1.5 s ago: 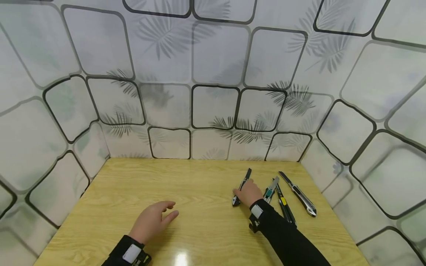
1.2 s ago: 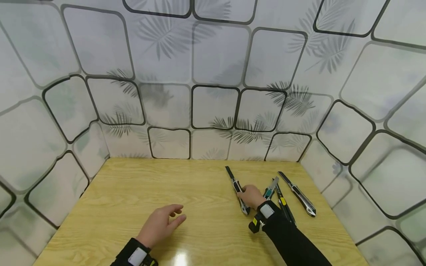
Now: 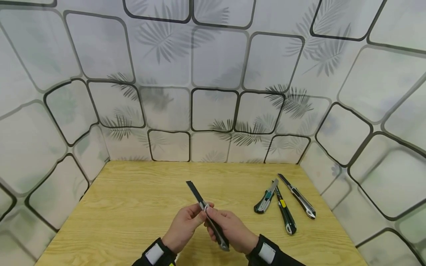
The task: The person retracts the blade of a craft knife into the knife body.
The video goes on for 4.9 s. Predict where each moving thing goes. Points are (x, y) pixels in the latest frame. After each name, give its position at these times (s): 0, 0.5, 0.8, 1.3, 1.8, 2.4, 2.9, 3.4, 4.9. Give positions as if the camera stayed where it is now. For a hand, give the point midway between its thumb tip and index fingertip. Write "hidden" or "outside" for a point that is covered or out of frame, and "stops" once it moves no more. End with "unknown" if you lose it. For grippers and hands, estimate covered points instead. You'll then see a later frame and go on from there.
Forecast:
black and silver craft knife: (214, 225) (213, 227) (214, 228) (214, 228) (214, 227) (207, 227) (212, 223) (205, 219) (154, 180)
left hand: (212, 207) (210, 206) (211, 207) (210, 205) (209, 204) (204, 201) (207, 210) (210, 223) (166, 188)
right hand: (205, 217) (204, 216) (205, 217) (205, 217) (207, 220) (201, 227) (207, 214) (207, 211) (261, 196)

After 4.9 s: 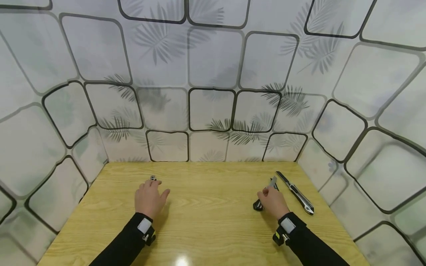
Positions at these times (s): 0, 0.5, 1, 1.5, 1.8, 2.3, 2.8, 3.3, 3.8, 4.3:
black and silver craft knife: (153, 180) (149, 192) stops
teal and gray craft knife: (264, 194) (263, 194) (247, 197) (212, 219) (213, 218) (213, 225) (215, 227) (212, 224) (209, 224) (205, 222)
left hand: (165, 188) (207, 224) (206, 217) (205, 199) (205, 201) (208, 202) (210, 204) (204, 199) stops
right hand: (260, 193) (264, 189) (243, 189) (208, 209) (207, 211) (208, 219) (210, 220) (205, 219) (204, 219) (201, 225)

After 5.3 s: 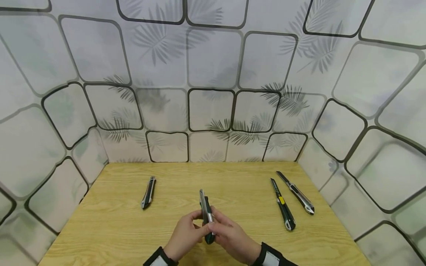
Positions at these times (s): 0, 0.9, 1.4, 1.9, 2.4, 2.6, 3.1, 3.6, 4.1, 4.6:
teal and gray craft knife: (207, 216) (179, 183) (175, 184) (173, 190) stops
dark green craft knife with yellow slider: (284, 207) (284, 207) (284, 207) (284, 207) (280, 205) (276, 205) (215, 205) (201, 216) (204, 226) (209, 227)
left hand: (213, 217) (181, 193) (178, 194) (179, 189) (198, 210) (202, 213) (210, 207) (207, 202) (212, 208) (215, 215)
right hand: (208, 211) (233, 216) (235, 217) (266, 204) (283, 210) (278, 209) (219, 208) (205, 221) (206, 217) (208, 217)

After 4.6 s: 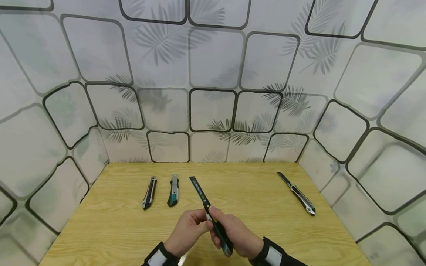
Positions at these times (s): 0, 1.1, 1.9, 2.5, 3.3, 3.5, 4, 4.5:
dark green craft knife with yellow slider: (217, 228) (206, 216) (210, 209) (198, 194) (197, 187) (196, 188) (196, 188) (193, 191)
left hand: (217, 216) (205, 200) (214, 211) (203, 201) (198, 195) (197, 196) (198, 198) (227, 213)
right hand: (210, 217) (210, 226) (208, 220) (213, 225) (219, 232) (218, 234) (221, 230) (267, 193)

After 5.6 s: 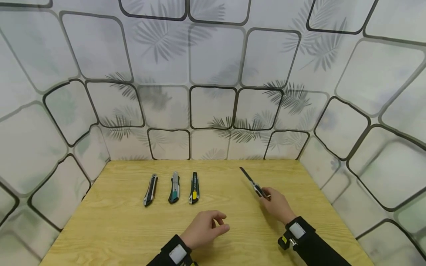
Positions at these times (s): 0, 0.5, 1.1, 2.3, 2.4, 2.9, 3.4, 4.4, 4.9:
black and silver craft knife: (266, 196) (221, 210) (211, 219) (218, 227) (217, 226) (216, 226) (213, 225) (209, 223) (208, 224)
left hand: (228, 222) (208, 198) (208, 197) (215, 202) (214, 201) (211, 198) (207, 196) stops
right hand: (261, 194) (218, 206) (206, 221) (214, 220) (213, 220) (210, 220) (206, 219) (203, 221) (205, 226)

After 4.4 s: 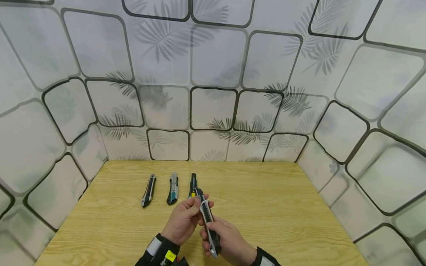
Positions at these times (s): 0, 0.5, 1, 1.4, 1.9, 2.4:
black and silver craft knife: (210, 225) (208, 227) (211, 222) (219, 211) (230, 190) (228, 189)
left hand: (203, 197) (205, 196) (209, 197) (209, 199) (214, 210) (217, 217)
right hand: (202, 223) (204, 228) (207, 224) (216, 212) (228, 195) (227, 192)

